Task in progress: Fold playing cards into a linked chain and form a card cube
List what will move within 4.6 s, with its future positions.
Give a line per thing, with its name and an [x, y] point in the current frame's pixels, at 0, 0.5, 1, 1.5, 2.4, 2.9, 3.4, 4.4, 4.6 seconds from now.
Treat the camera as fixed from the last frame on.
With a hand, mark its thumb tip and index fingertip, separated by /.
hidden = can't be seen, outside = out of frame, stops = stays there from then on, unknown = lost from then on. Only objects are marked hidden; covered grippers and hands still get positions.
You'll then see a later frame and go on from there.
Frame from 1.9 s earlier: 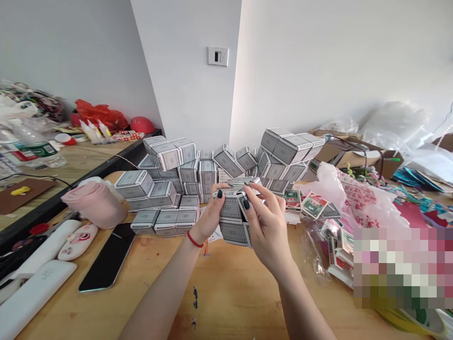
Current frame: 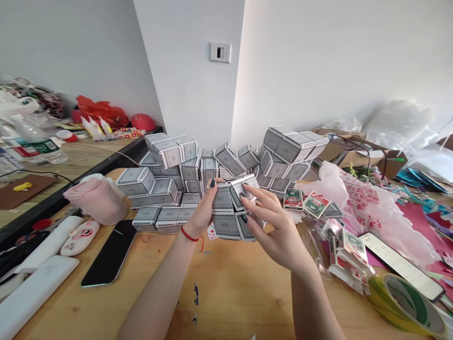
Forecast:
linked playing-card cubes: [233, 208] [231, 208] [230, 208] [229, 206] [227, 196] [229, 193] [239, 202] [233, 208] [231, 209]
left hand: [214, 184]/[224, 184] [215, 181]/[230, 183] [215, 180]/[232, 185] [213, 180]/[232, 183] [211, 190]/[217, 180] [216, 203]/[216, 187] [221, 216]/[225, 199] [229, 208]/[228, 192] [219, 192]/[224, 195]
right hand: [252, 218]/[238, 201] [240, 230]/[236, 196] [240, 233]/[236, 199] [231, 237]/[231, 201] [239, 216]/[229, 207] [239, 212]/[242, 187] [261, 204]/[269, 179] [248, 218]/[250, 198] [246, 218]/[246, 200]

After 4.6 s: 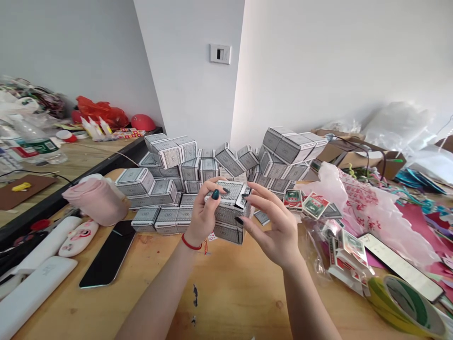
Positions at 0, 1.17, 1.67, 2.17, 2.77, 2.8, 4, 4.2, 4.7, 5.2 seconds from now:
linked playing-card cubes: [230, 210] [230, 211] [231, 214] [222, 195] [250, 183] [249, 183] [243, 186] [240, 182] stops
right hand: [245, 218]/[245, 200] [245, 215]/[243, 198] [243, 211]/[241, 192] [246, 200]/[230, 202] [255, 199]/[266, 178] [255, 199]/[266, 177] [254, 197]/[265, 178] [249, 196]/[252, 187] [250, 199]/[245, 196] [252, 202]/[247, 202]

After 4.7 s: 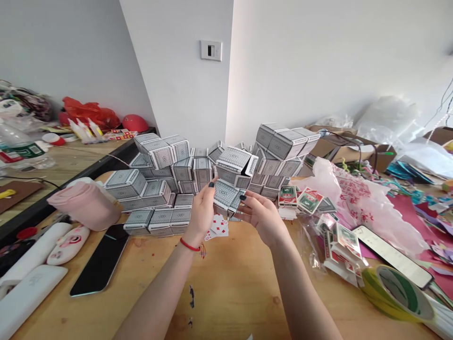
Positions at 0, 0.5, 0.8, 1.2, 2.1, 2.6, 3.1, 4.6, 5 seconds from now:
left hand: [213, 186]/[221, 179] [212, 186]/[219, 176] [214, 188]/[220, 178] [216, 190]/[220, 179] [214, 188]/[221, 183] [215, 188]/[222, 184] [216, 189]/[224, 183] [214, 189]/[221, 184] [218, 190]/[224, 193]
right hand: [243, 197]/[238, 194] [245, 200]/[240, 201] [246, 199]/[246, 193] [246, 201]/[243, 199] [231, 208]/[237, 198] [231, 206]/[237, 197] [233, 204]/[238, 196] [232, 210]/[224, 209] [233, 211]/[227, 211]

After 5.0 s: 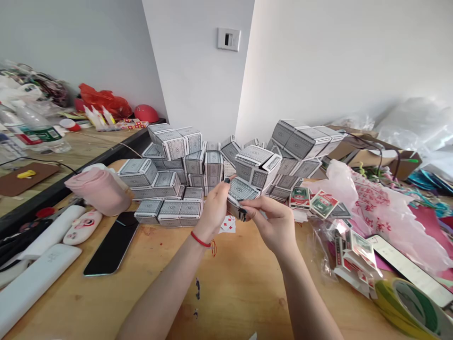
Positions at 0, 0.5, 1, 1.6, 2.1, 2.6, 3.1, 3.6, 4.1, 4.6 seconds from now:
linked playing-card cubes: [251, 180] [250, 179] [247, 210] [230, 221] [230, 220] [230, 220] [229, 220] [226, 221] stops
left hand: [231, 186]/[237, 190] [232, 185]/[240, 184] [243, 199]/[245, 186] [232, 186]/[234, 183] [231, 184]/[233, 183] [231, 183]/[234, 184] [229, 184]/[233, 184] [229, 186]/[232, 186] [228, 189]/[231, 186] [229, 193]/[232, 189]
right hand: [247, 208]/[241, 208] [253, 204]/[262, 194] [267, 200]/[268, 181] [255, 204]/[257, 191] [255, 204]/[255, 192] [256, 204]/[254, 192] [257, 202]/[249, 192] [252, 203]/[248, 191] [250, 207]/[251, 193] [249, 206]/[251, 197]

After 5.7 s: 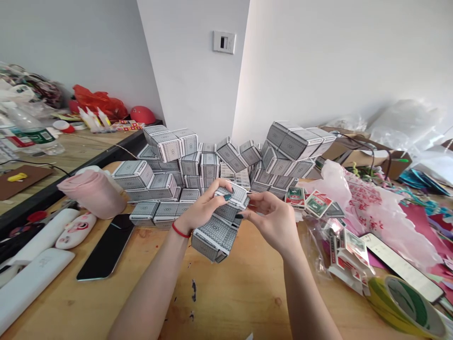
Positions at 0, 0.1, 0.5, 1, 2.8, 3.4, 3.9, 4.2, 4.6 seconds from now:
linked playing-card cubes: [220, 221] [219, 222] [222, 220] [222, 219] [236, 191] [242, 187] [232, 189] [232, 190] [229, 184]
left hand: [226, 199]/[230, 194] [227, 200]/[231, 195] [226, 201]/[230, 194] [230, 203]/[233, 189] [237, 196]/[218, 171] [225, 186]/[232, 183] [228, 185]/[227, 174] [230, 184]/[228, 173] [224, 179]/[226, 178]

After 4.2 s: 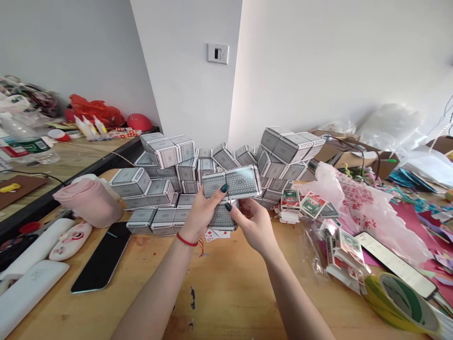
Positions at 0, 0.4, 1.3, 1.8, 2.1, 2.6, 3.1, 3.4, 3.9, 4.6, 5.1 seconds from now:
linked playing-card cubes: [229, 194] [225, 189] [228, 181] [230, 182] [235, 191] [241, 203] [234, 207] [233, 207] [234, 207] [234, 206] [235, 210]
left hand: [226, 188]/[224, 177] [220, 183]/[223, 183] [217, 187]/[209, 172] [227, 191]/[227, 182] [230, 201]/[225, 185] [240, 218]/[236, 188] [241, 226]/[235, 183] [239, 226]/[233, 183] [239, 223]/[232, 184] [234, 212]/[229, 179] [243, 222]/[234, 186]
right hand: [231, 207]/[229, 202] [232, 208]/[226, 199] [241, 204]/[246, 184] [243, 203]/[246, 189] [240, 213]/[249, 188] [241, 221]/[239, 202] [236, 237]/[236, 197] [236, 227]/[235, 194] [239, 224]/[235, 195] [236, 220]/[236, 195] [240, 224]/[244, 191]

